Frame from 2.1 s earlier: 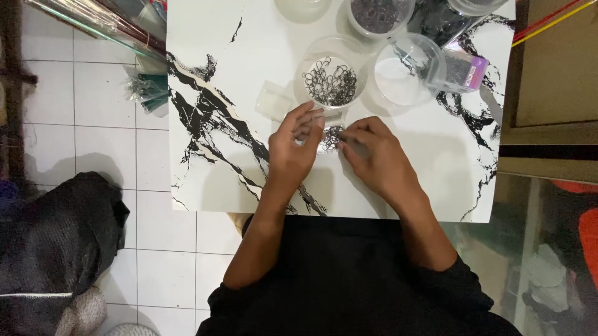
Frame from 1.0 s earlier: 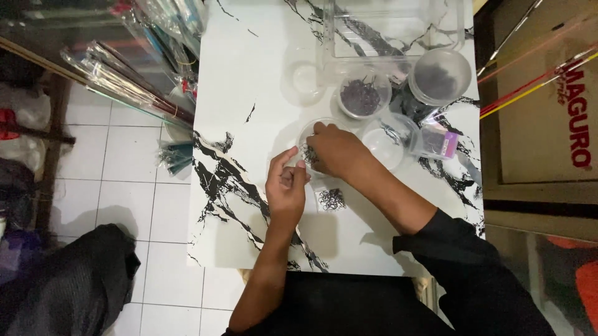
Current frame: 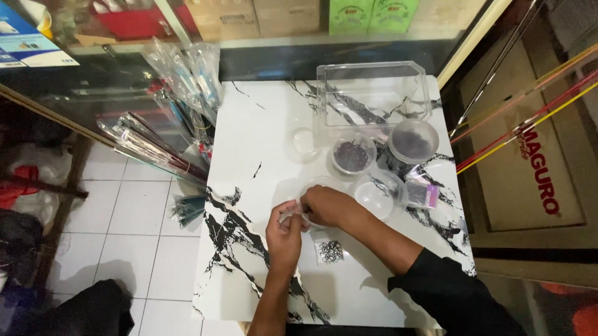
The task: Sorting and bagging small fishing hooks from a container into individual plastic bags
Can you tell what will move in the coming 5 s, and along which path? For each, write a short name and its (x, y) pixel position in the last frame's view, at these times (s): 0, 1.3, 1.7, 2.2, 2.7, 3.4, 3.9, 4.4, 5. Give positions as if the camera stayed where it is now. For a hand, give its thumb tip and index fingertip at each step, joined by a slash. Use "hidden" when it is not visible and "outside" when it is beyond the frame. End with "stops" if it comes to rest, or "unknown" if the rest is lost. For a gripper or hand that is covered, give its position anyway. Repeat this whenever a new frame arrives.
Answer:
bunch of small black fishing hooks: (306, 207) (310, 199) (306, 205) (306, 222) (302, 238) (291, 256) (299, 261) stops
left hand: (297, 214)/(294, 203) (293, 175)/(318, 162) (288, 179)/(315, 158) (277, 196)/(317, 174) (267, 212)/(309, 187) (252, 236)/(293, 205) (263, 237)/(307, 209) stops
right hand: (311, 215)/(310, 213) (313, 203)/(305, 195) (315, 209)/(303, 201) (312, 220)/(303, 212) (318, 235)/(310, 225) (325, 251)/(320, 240) (309, 266)/(306, 259) (308, 270)/(306, 264) (316, 259)/(305, 252)

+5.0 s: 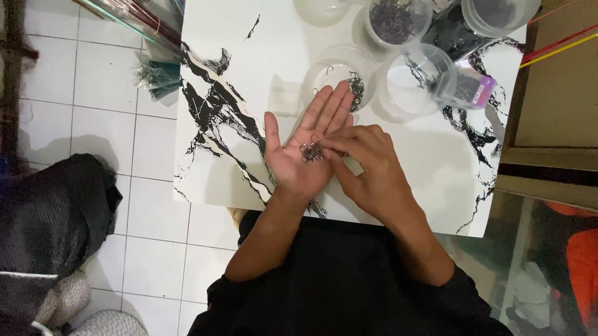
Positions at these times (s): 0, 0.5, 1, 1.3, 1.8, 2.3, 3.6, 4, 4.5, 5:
bunch of small black fishing hooks: (310, 152) (311, 155) (313, 155) (311, 155) (315, 154) (316, 157) (307, 149) (297, 148) (307, 151) (307, 151)
left hand: (264, 116)/(328, 87) (267, 113)/(339, 90) (271, 114)/(342, 92) (270, 113)/(340, 90) (274, 112)/(345, 92) (277, 112)/(347, 94) (260, 114)/(326, 86) (248, 115)/(312, 84) (259, 116)/(327, 89) (262, 113)/(326, 88)
right hand: (331, 153)/(320, 142) (330, 151)/(320, 136) (330, 150)/(323, 142) (333, 147)/(328, 141) (329, 147)/(328, 139) (323, 154)/(319, 148) (346, 141)/(345, 141) (351, 147)/(345, 144) (329, 150)/(320, 141) (329, 149)/(322, 144)

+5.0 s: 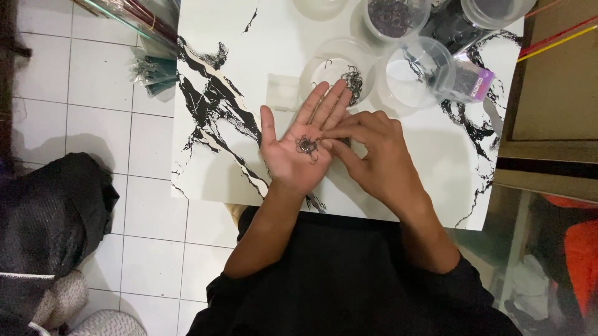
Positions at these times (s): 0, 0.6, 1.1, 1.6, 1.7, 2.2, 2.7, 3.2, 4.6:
right hand: (328, 142)/(321, 137) (344, 139)/(336, 128) (327, 150)/(324, 144) (323, 158)/(316, 153) (322, 160)/(318, 157) (320, 159)/(318, 154) (322, 155)/(318, 151) (336, 138)/(332, 134) (324, 148)/(321, 144)

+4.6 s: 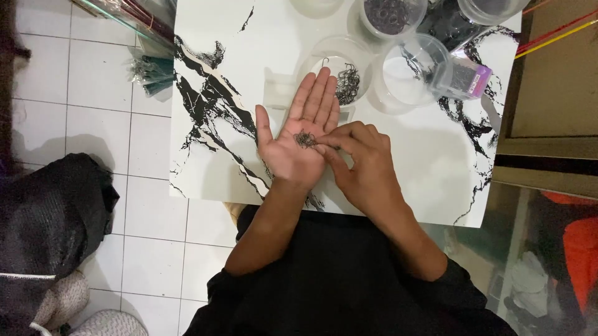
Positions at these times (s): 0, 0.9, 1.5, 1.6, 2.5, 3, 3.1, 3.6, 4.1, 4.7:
left hand: (256, 109)/(312, 74) (256, 108)/(307, 75) (255, 109)/(315, 73) (255, 109)/(315, 72) (256, 106)/(314, 73) (257, 107)/(313, 74) (257, 107)/(314, 73) (257, 108)/(314, 73) (245, 104)/(300, 71) (254, 106)/(309, 73)
right hand: (321, 147)/(318, 143) (327, 145)/(324, 140) (320, 148)/(315, 134) (320, 149)/(315, 135) (330, 141)/(326, 137) (324, 149)/(318, 145) (321, 150)/(315, 146) (321, 151)/(314, 147) (345, 142)/(341, 126) (317, 144)/(321, 142)

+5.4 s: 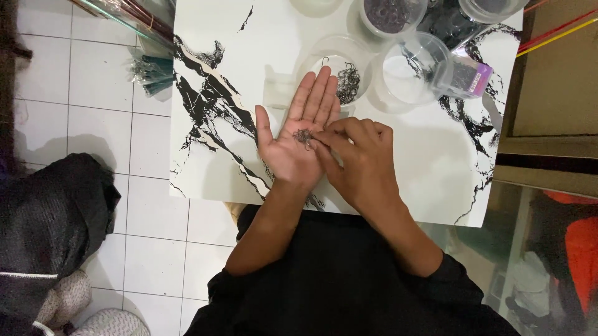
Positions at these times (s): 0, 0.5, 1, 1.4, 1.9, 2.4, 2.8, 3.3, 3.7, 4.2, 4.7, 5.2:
left hand: (259, 105)/(314, 74) (261, 104)/(317, 75) (249, 106)/(302, 72) (255, 103)/(310, 71) (247, 105)/(299, 71) (253, 106)/(308, 73) (258, 107)/(313, 74) (258, 106)/(313, 74) (259, 104)/(312, 74) (257, 105)/(311, 74) (253, 106)/(302, 73) (253, 105)/(305, 71)
right hand: (317, 142)/(313, 134) (320, 144)/(317, 138) (327, 146)/(323, 139) (323, 144)/(321, 137) (335, 142)/(331, 136) (326, 144)/(326, 129) (319, 144)/(316, 134) (325, 140)/(322, 137) (318, 144)/(316, 135) (323, 144)/(321, 139) (350, 142)/(340, 142) (349, 137)/(336, 127)

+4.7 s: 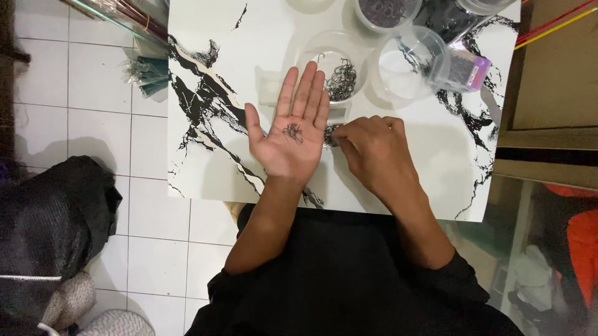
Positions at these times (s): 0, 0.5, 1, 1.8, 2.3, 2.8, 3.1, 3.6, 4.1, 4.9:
bunch of small black fishing hooks: (293, 132) (295, 132) (304, 130) (303, 134) (307, 135) (305, 138) (301, 136) (311, 140) (307, 137) (305, 138)
left hand: (247, 104)/(296, 69) (248, 103)/(299, 68) (256, 104)/(314, 72) (255, 101)/(311, 70) (257, 100)/(319, 71) (257, 101)/(319, 73) (252, 102)/(312, 70) (263, 98)/(330, 75) (260, 98)/(324, 74) (261, 98)/(322, 74)
right hand: (346, 138)/(337, 138) (344, 132)/(331, 123) (311, 138)/(310, 131) (323, 137)/(321, 131) (320, 135)/(318, 119) (317, 145)/(317, 136) (327, 138)/(326, 128) (329, 126)/(319, 114) (324, 143)/(315, 131) (323, 140)/(317, 132)

